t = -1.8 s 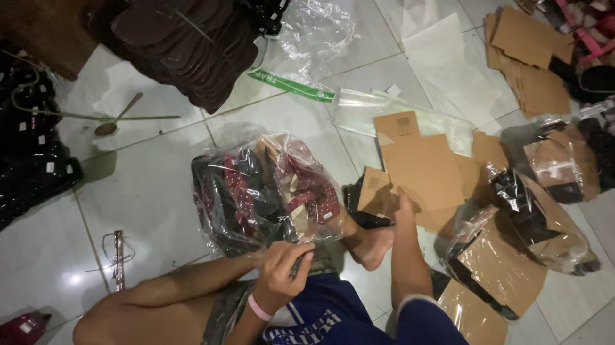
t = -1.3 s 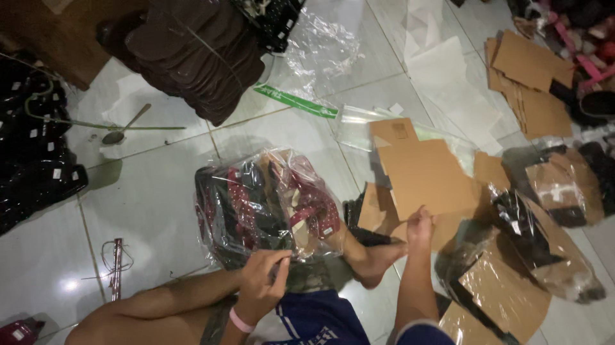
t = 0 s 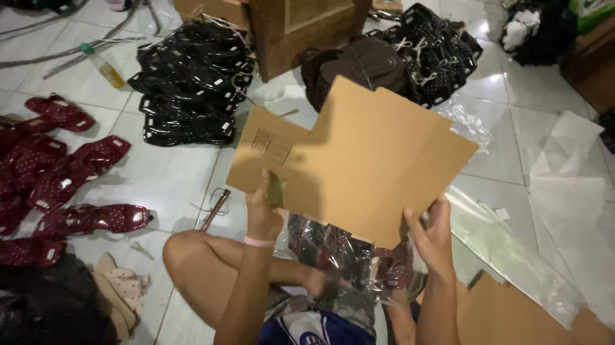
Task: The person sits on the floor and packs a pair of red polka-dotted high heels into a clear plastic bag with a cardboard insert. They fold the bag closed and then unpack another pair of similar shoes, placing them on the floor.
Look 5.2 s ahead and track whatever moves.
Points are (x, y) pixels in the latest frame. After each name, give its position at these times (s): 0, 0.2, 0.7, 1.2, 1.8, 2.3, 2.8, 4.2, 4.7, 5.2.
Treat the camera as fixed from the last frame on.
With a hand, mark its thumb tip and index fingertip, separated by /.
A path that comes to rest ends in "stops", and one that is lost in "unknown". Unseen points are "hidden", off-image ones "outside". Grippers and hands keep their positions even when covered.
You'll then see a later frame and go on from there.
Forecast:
brown cardboard insert: (360, 161) (337, 148) (319, 149) (336, 169) (308, 190) (319, 192) (317, 194) (464, 264) stops
clear plastic bag of shoes: (346, 254) (346, 254) (346, 254) (346, 254) (346, 254) (346, 254) (346, 254) (346, 254) (377, 206) (368, 197)
red polka-dot high heel: (392, 268) (392, 268) (392, 268) (392, 268) (392, 268) (392, 268) (392, 268) (392, 268) (404, 226) (387, 206)
left hand: (265, 177)/(267, 166) (269, 189)/(261, 166) (305, 205)/(313, 194) (316, 231)/(321, 218) (248, 214)/(235, 191) (262, 190)/(255, 167) (260, 197)/(253, 173) (315, 216)/(308, 203) (304, 208)/(300, 195) (304, 217)/(292, 205)
right hand: (411, 206)/(431, 182) (378, 182)/(445, 153) (319, 201)/(330, 181) (346, 215)/(348, 196) (359, 222)/(359, 211) (376, 229)/(370, 205) (372, 222)/(365, 208) (430, 280)/(423, 277) (400, 249)/(407, 235) (383, 249)/(404, 222)

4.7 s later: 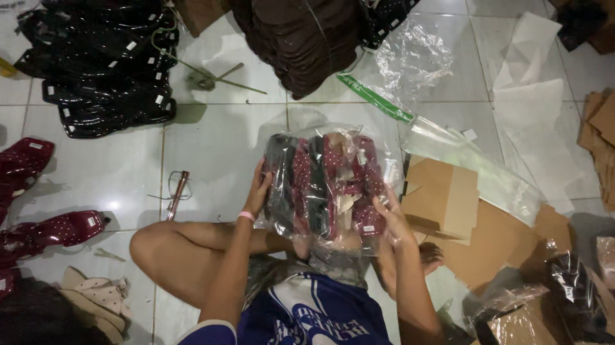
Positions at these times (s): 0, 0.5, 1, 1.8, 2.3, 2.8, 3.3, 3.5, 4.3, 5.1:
clear plastic bag of shoes: (325, 187) (302, 197) (289, 212) (274, 213) (265, 211) (266, 210) (274, 204) (271, 198) (279, 182) (278, 192)
red polka-dot high heel: (368, 187) (341, 193) (338, 199) (307, 183) (314, 176) (302, 186) (292, 187) (286, 187) (282, 177) (298, 193)
left hand: (270, 173)/(263, 159) (271, 183)/(257, 172) (277, 186)/(266, 172) (279, 197)/(280, 169) (284, 201)/(282, 189) (284, 203)/(281, 189) (280, 204)/(274, 180) (283, 200)/(272, 185) (276, 201)/(275, 184) (255, 212)/(255, 194)
right hand: (375, 195)/(380, 178) (354, 207)/(372, 173) (345, 225)/(363, 196) (290, 211)/(314, 169) (304, 206)/(328, 170) (293, 232)/(314, 182) (287, 222)/(301, 179) (286, 228)/(302, 183) (272, 221)/(307, 171) (319, 209)/(307, 196)

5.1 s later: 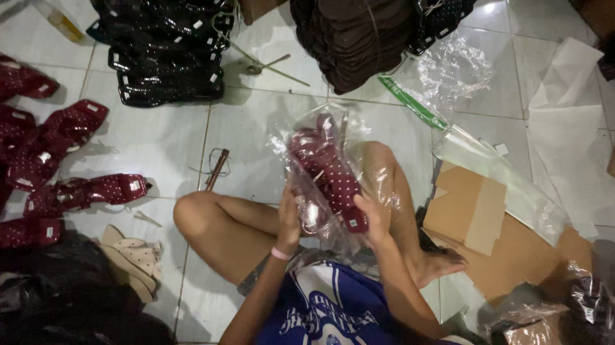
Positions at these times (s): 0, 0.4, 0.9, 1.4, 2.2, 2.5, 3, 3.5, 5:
brown cardboard insert: (465, 208) (465, 208) (465, 208) (465, 208) (465, 208) (465, 208) (477, 198) (479, 194) (543, 231)
clear plastic bag of shoes: (327, 174) (338, 179) (344, 178) (340, 171) (339, 173) (336, 174) (348, 168) stops
red polka-dot high heel: (339, 180) (363, 185) (357, 174) (351, 169) (354, 169) (356, 170) (356, 170) (356, 170) (399, 189)
left hand: (292, 196)/(292, 179) (323, 197)/(314, 177) (325, 193)/(316, 184) (320, 183)/(320, 180) (337, 206)/(325, 176) (342, 208)/(328, 177) (321, 218)/(307, 199) (326, 218)/(322, 208) (396, 209)/(405, 193)
right hand: (358, 198)/(344, 186) (382, 202)/(369, 198) (346, 211)/(368, 180) (341, 212)/(368, 169) (336, 213)/(367, 166) (433, 212)/(440, 200) (451, 188)/(457, 192) (480, 231)/(486, 231) (577, 290)/(586, 284)

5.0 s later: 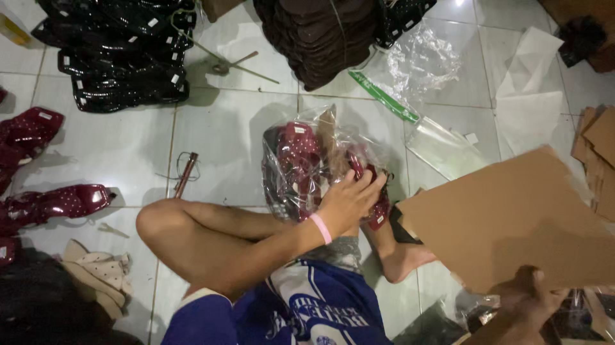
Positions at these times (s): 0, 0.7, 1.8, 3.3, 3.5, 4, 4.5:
brown cardboard insert: (504, 220) (420, 227) (413, 230) (347, 173) (345, 178) (332, 168) (327, 157)
clear plastic bag of shoes: (317, 172) (306, 170) (287, 183) (328, 171) (335, 175) (330, 170) (329, 167)
red polka-dot high heel: (368, 187) hidden hidden hidden hidden (382, 186) (382, 186)
left hand: (367, 207)/(375, 190) (353, 250)/(355, 245) (297, 145)/(299, 144) (271, 136)/(279, 134) (292, 156)/(289, 149) (279, 144)/(298, 144) (290, 153)/(297, 150)
right hand: (539, 274)/(546, 268) (466, 211)/(457, 189) (459, 187)/(451, 162) (390, 165)/(395, 141) (383, 165)/(390, 144) (356, 160)/(381, 131) (321, 162)/(349, 119)

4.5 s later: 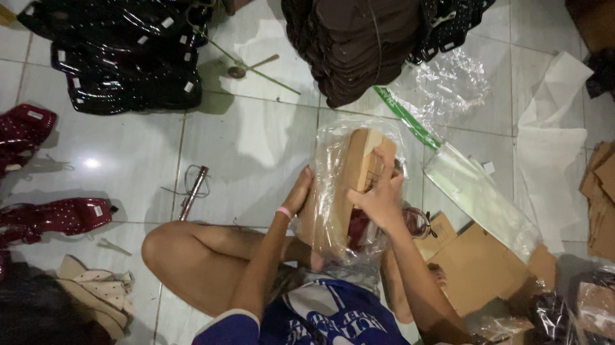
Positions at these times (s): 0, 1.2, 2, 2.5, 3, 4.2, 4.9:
brown cardboard insert: (351, 182) (340, 154) (300, 148) (327, 155) (302, 145) hidden (303, 143)
clear plastic bag of shoes: (351, 192) (338, 168) (294, 170) (323, 170) (301, 167) (299, 181) (311, 162)
left hand: (309, 172)/(314, 165) (262, 163)/(270, 148) (274, 169)/(295, 163) (279, 163)/(275, 151) (276, 172)/(274, 161) (277, 111)/(278, 113) (275, 172)/(270, 150)
right hand: (347, 192)/(381, 149) (385, 184)/(385, 174) (358, 178)/(355, 166) (381, 162)/(372, 145) (290, 167)/(298, 122) (280, 173)/(277, 129) (328, 203)/(327, 192)

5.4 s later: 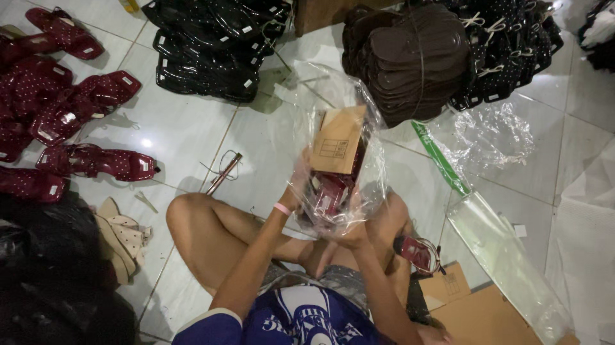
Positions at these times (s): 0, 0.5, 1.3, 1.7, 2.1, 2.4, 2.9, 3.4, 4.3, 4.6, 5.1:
brown cardboard insert: (337, 141) (323, 132) (340, 123) (328, 114) (337, 110) (342, 122) (342, 123) (348, 119) (349, 116) (340, 124) (340, 106)
clear plastic bag of shoes: (334, 158) (325, 150) (335, 139) (331, 135) (336, 131) (339, 141) (348, 149) (337, 143) (349, 149) (341, 155) (347, 140)
red polka-dot high heel: (418, 254) (418, 254) (418, 254) (418, 254) (418, 254) (421, 248) (472, 226) (401, 131) (387, 192) (409, 189) (380, 145)
left hand: (315, 154)/(320, 144) (294, 158)/(303, 151) (308, 174)/(305, 154) (301, 186)/(295, 148) (287, 156)/(298, 131) (325, 166)/(316, 128) (326, 163)/(319, 141) (329, 175)/(329, 138) (312, 129)/(313, 101) (335, 131)/(320, 116) (337, 143)/(324, 121)
right hand: (327, 218)/(334, 198) (321, 216)/(337, 196) (319, 202)/(353, 187) (342, 218)/(374, 193) (448, 249)/(452, 223) (420, 280)/(415, 262) (477, 280)/(473, 233) (396, 181)/(421, 125) (400, 236)/(391, 190) (402, 232)/(408, 184) (363, 173)/(378, 126)

